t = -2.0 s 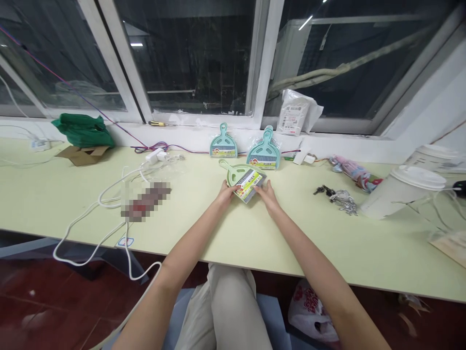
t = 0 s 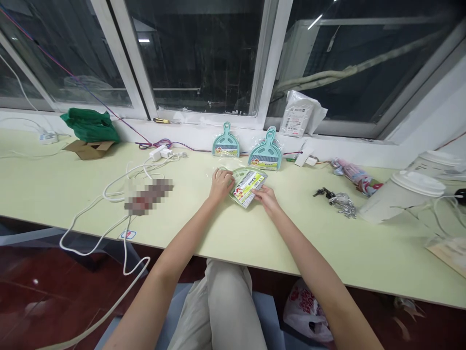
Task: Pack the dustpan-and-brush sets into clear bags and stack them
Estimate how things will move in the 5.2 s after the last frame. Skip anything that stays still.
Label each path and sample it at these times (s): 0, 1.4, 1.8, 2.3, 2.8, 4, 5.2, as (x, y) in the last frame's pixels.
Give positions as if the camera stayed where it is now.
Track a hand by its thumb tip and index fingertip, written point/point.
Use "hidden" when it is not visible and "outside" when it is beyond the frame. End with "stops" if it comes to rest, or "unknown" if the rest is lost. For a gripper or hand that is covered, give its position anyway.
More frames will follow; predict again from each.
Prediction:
green dustpan-and-brush set with label: (246, 184) (253, 176) (254, 173) (255, 171) (253, 174) (248, 182) (266, 154)
clear plastic bag: (225, 171) (252, 174) (253, 174) (253, 172) (251, 174) (247, 182) (266, 152)
left hand: (233, 180)/(234, 179) (248, 182)/(246, 178) (248, 182)/(244, 177) (248, 184)/(243, 178) (246, 180)/(246, 178) (244, 188)/(243, 180) (259, 161)/(253, 153)
right hand: (250, 190)/(253, 185) (256, 185)/(261, 183) (257, 184)/(262, 183) (257, 184)/(262, 183) (256, 183)/(261, 181) (262, 186)/(265, 179) (272, 163)/(282, 153)

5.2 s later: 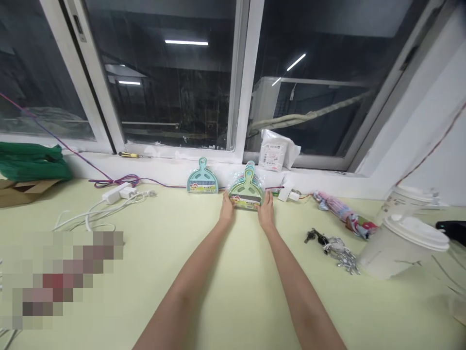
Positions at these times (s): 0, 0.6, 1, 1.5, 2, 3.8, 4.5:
light blue dustpan: (202, 180) (202, 180) (204, 180) (194, 190) (222, 219) (238, 226) (209, 223)
light blue hand brush: (202, 182) (202, 182) (204, 181) (195, 192) (222, 219) (238, 226) (211, 225)
yellow printed label card: (202, 189) (202, 189) (204, 190) (195, 201) (226, 231) (244, 233) (262, 224)
clear plastic bag: (202, 178) (202, 178) (204, 178) (193, 188) (221, 217) (128, 204) (142, 212)
left hand: (240, 201)/(233, 192) (200, 191)/(189, 184) (195, 187)/(186, 182) (186, 200)/(182, 193) (213, 234)/(206, 222) (133, 200)/(116, 200) (195, 218)/(197, 220)
right hand: (255, 202)/(264, 191) (229, 231)/(225, 213) (232, 227)/(230, 209) (233, 230)/(226, 217) (224, 245)/(223, 252) (247, 235)/(253, 231) (259, 232)/(263, 233)

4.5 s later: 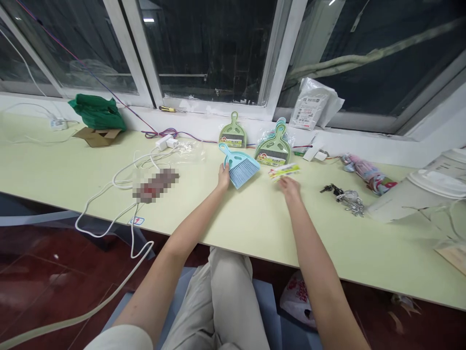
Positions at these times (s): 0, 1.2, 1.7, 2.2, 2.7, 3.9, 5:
light blue dustpan: (240, 166) (232, 177) (247, 189) (271, 200) (269, 200) (245, 171) (240, 169)
light blue hand brush: (241, 168) (278, 196) (271, 196) (272, 199) (270, 199) (245, 173) (241, 172)
yellow printed label card: (284, 170) (313, 177) (313, 177) (313, 177) (313, 177) (314, 169) (268, 187)
left hand: (230, 161)/(230, 163) (219, 170)/(218, 170) (236, 179)/(235, 181) (252, 189)/(256, 182) (252, 188)/(258, 188) (240, 171)/(237, 165) (236, 170)/(231, 165)
right hand: (280, 177)/(283, 177) (278, 185)/(283, 186) (269, 182)/(272, 182) (263, 188)/(264, 187) (262, 188)/(263, 188) (304, 178)/(305, 170) (281, 193)/(267, 187)

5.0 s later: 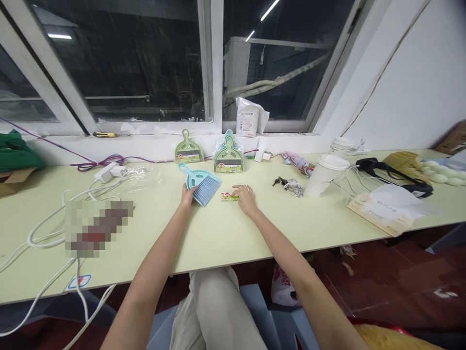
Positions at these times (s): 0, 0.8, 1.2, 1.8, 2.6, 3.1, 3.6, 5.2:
light blue dustpan: (202, 185) (203, 187) (214, 188) (220, 187) (225, 186) (221, 196) (218, 191) (224, 176)
light blue hand brush: (203, 187) (204, 189) (216, 189) (221, 187) (225, 186) (222, 195) (218, 190) (224, 176)
yellow printed label card: (230, 195) (234, 194) (221, 191) (225, 193) (228, 190) (227, 196) (221, 195) (229, 186)
clear plastic bag: (146, 178) (146, 178) (146, 178) (146, 178) (184, 188) (194, 183) (198, 179) (220, 176)
left hand: (198, 186)/(192, 182) (200, 187)/(194, 184) (214, 188)/(209, 187) unknown
right hand: (242, 197)/(231, 195) (232, 196)/(229, 192) (222, 196)/(219, 188) (226, 196)/(227, 193) (231, 194)/(233, 190) (232, 198)/(232, 195) (224, 197)/(226, 191) (230, 191)/(234, 181)

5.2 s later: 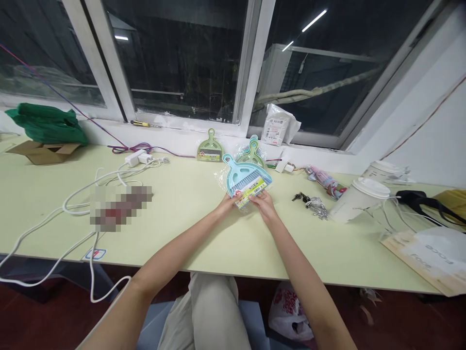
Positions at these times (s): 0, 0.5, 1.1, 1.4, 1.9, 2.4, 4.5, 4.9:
light blue dustpan: (245, 180) (248, 180) (231, 183) (236, 193) (253, 183) (249, 166) stops
light blue hand brush: (245, 180) (247, 179) (230, 181) (236, 192) (254, 182) (249, 166) (254, 169) (254, 169)
yellow printed label card: (250, 192) (248, 184) (227, 188) (238, 197) (257, 189) (249, 167) (267, 188) (267, 188)
clear plastic bag: (240, 179) (246, 180) (231, 182) (236, 192) (253, 182) (249, 164) stops
light green dustpan: (210, 149) (210, 149) (210, 149) (210, 149) (210, 149) (210, 149) (239, 184) (234, 183)
green brush with gray bristles: (210, 151) (210, 151) (210, 151) (210, 151) (210, 151) (210, 151) (239, 187) (235, 184)
yellow printed label card: (209, 157) (209, 157) (209, 157) (209, 157) (209, 157) (209, 157) (234, 201) (238, 191)
clear plastic bag: (210, 148) (210, 148) (210, 148) (210, 148) (210, 148) (210, 148) (238, 183) (232, 181)
left hand: (244, 195)/(244, 188) (244, 194)/(243, 188) (223, 189)/(226, 187) (230, 199)/(230, 197) (243, 198)/(229, 177) (236, 180)/(234, 175) (232, 188)/(226, 184) (227, 187)/(215, 176)
right hand: (249, 196)/(254, 187) (250, 193)/(255, 188) (250, 200)/(247, 187) (249, 198)/(249, 198) (259, 194)/(269, 184) (257, 177)/(265, 167) (238, 193)/(235, 197) (244, 190)/(244, 197)

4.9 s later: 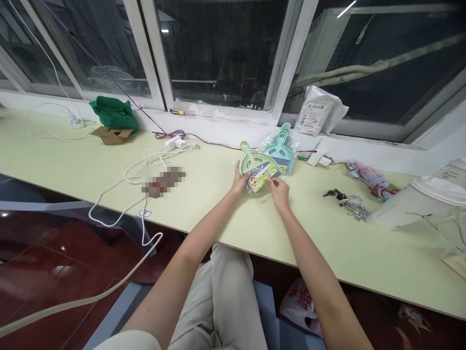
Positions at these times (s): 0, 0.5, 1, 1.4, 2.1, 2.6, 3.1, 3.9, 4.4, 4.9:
light green dustpan: (258, 169) (266, 172) (275, 172) (272, 171) (268, 180) (263, 174) (255, 157) (248, 192) (272, 199) (271, 199)
green brush with gray bristles: (259, 170) (266, 173) (276, 173) (273, 172) (269, 185) (269, 184) (269, 187) (281, 200) (277, 203) (275, 201)
yellow printed label card: (262, 177) (271, 181) (283, 180) (278, 179) (321, 198) stops
clear plastic bag: (256, 166) (252, 165) (193, 146) (215, 155) stops
left hand: (252, 172)/(240, 161) (250, 168)/(249, 168) (206, 141)/(204, 140) (252, 163)/(246, 157) (257, 174)/(259, 170) (261, 172)/(265, 166) (243, 171)/(249, 155) (234, 179)/(234, 181) (257, 188)/(262, 184) (259, 186)/(267, 184)
right hand: (268, 177)/(267, 183) (271, 180)/(277, 179) (283, 179)/(289, 179) (279, 179)/(284, 178) (312, 169)/(297, 177) (271, 175)/(274, 175) (274, 171)/(277, 174) (278, 187)/(281, 188) (266, 190)/(269, 191) (267, 191)/(267, 189)

